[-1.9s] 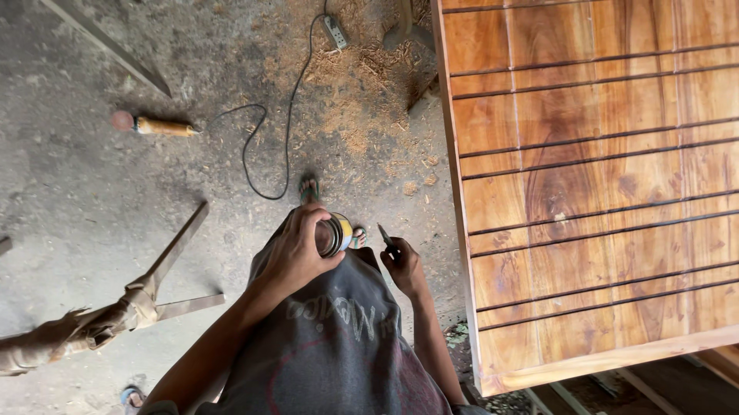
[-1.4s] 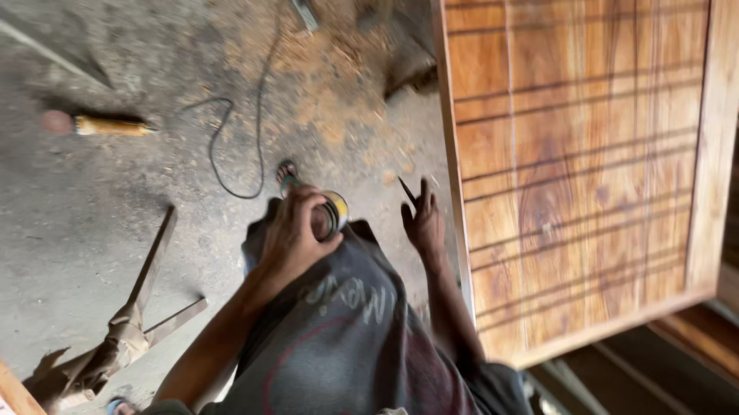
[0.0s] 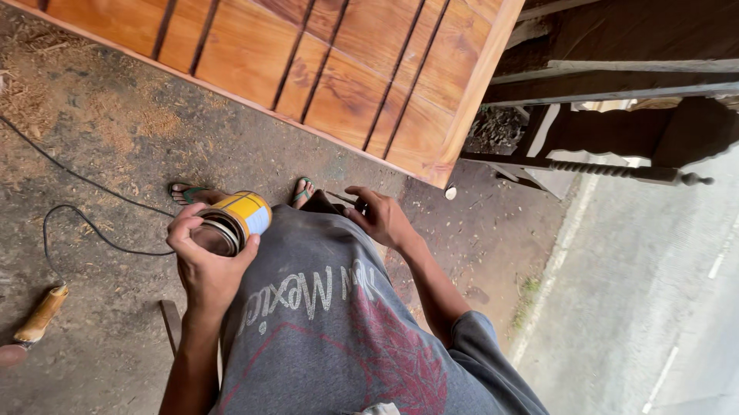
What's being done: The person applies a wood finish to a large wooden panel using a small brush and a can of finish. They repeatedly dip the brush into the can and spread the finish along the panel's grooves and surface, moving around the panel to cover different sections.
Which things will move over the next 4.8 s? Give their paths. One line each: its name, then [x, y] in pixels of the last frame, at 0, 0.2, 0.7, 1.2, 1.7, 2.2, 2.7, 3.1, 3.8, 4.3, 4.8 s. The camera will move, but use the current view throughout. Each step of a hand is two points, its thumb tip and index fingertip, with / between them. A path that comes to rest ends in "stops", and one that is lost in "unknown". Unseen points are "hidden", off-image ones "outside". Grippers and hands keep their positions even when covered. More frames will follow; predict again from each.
small yellow tin can: [236, 221] [242, 197] [278, 119] [315, 117] [328, 113] [330, 125] [317, 119] [326, 119] [227, 288] [228, 270] [338, 183]
round metal can lid: [214, 237] [222, 210] [264, 129] [307, 119] [305, 121] [306, 130] [287, 122] [255, 196] [211, 293] [212, 278] [326, 187]
small knife with dark handle: [350, 202] [357, 168] [370, 156] [400, 121] [424, 104] [395, 125] [392, 143] [427, 139] [307, 187] [301, 203] [402, 132]
left hand: [256, 237]/[198, 219] [260, 215]/[207, 187] [291, 144]/[260, 97] [324, 139]/[308, 76] [338, 121]/[296, 96] [338, 138]/[292, 102] [318, 127]/[271, 93] [343, 134]/[326, 98] [235, 284]/[188, 276] [244, 275]/[193, 263] [353, 190]/[313, 159]
right hand: [350, 213]/[350, 193] [365, 180]/[363, 166] [374, 167]/[374, 155] [405, 132]/[406, 119] [422, 111]/[417, 91] [409, 144]/[394, 124] [395, 154]/[387, 142] [428, 161]/[425, 145] [312, 201]/[305, 198] [306, 224]/[312, 206] [403, 150]/[400, 140]

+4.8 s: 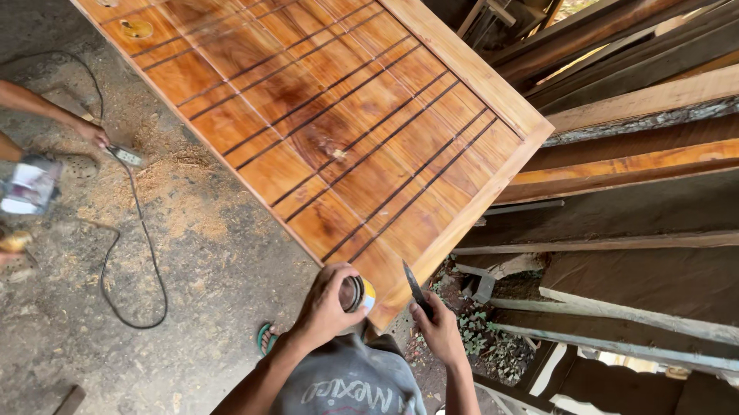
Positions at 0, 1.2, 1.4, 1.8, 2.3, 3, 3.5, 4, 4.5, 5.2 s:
small yellow tin can: [358, 295] [381, 270] [389, 270] [385, 255] [395, 247] [376, 253] [384, 239] [372, 247] [364, 249] [364, 263]
round metal can lid: [349, 294] [382, 271] [390, 271] [386, 255] [387, 273] [373, 271] [384, 254] [373, 259] [365, 249] [364, 265]
small knife with dark handle: [417, 292] [416, 255] [408, 243] [417, 200] [408, 202] [405, 225] [402, 224] [414, 187] [404, 184] [417, 177]
left hand: [365, 308]/[352, 270] [395, 274]/[376, 253] [405, 271]/[382, 251] [400, 248]/[374, 243] [405, 259]/[371, 263] [390, 266]/[359, 250] [402, 250]/[369, 235] [392, 255]/[354, 242] [384, 242]/[353, 232] [379, 261]/[356, 247]
right hand: [412, 304]/[413, 298] [421, 264]/[421, 262] [418, 253]/[410, 245] [429, 209]/[421, 206] [425, 209]/[414, 205] [422, 218]/[412, 214] [409, 220]/[401, 219] [425, 187]/[419, 180] [419, 186]/[413, 177] [422, 179]/[418, 175]

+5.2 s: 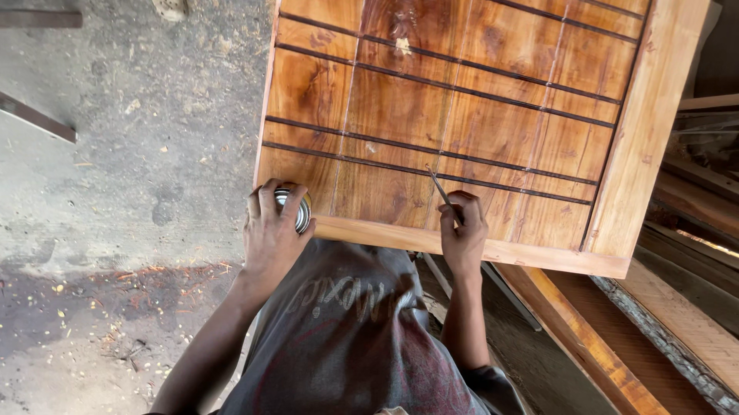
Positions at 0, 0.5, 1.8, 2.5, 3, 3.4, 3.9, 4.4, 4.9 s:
small knife with dark handle: [445, 197] [405, 192] [364, 167] [363, 174] [358, 192] [358, 208] [374, 192] [329, 170] [349, 180]
right hand: [447, 205]/[449, 197] [411, 198]/[404, 186] [381, 185]/[370, 170] [378, 180]/[365, 174] [374, 195]/[361, 191] [376, 212]/[361, 209] [380, 197]/[377, 187] [346, 188]/[334, 174] [360, 189]/[350, 173]

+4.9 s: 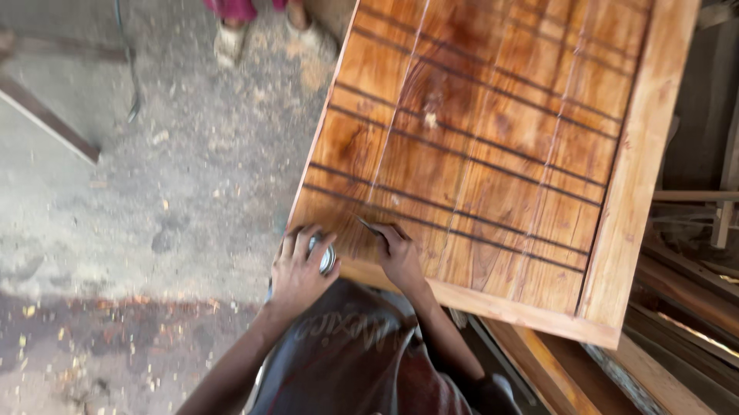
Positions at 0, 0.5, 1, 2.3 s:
small yellow tin can: [323, 255] [342, 245] [359, 241] [337, 228]
round metal can lid: [323, 256] [340, 246] [351, 241] [335, 227]
small knife with dark handle: [374, 229] [497, 240] [507, 247] [499, 236]
left hand: [337, 260]/[332, 233] [353, 257]/[340, 227] [365, 239]/[353, 221] [347, 226]/[345, 211]
right hand: [383, 238]/[376, 224] [495, 252]/[497, 242] [502, 252]/[511, 251] [477, 242]/[494, 247]

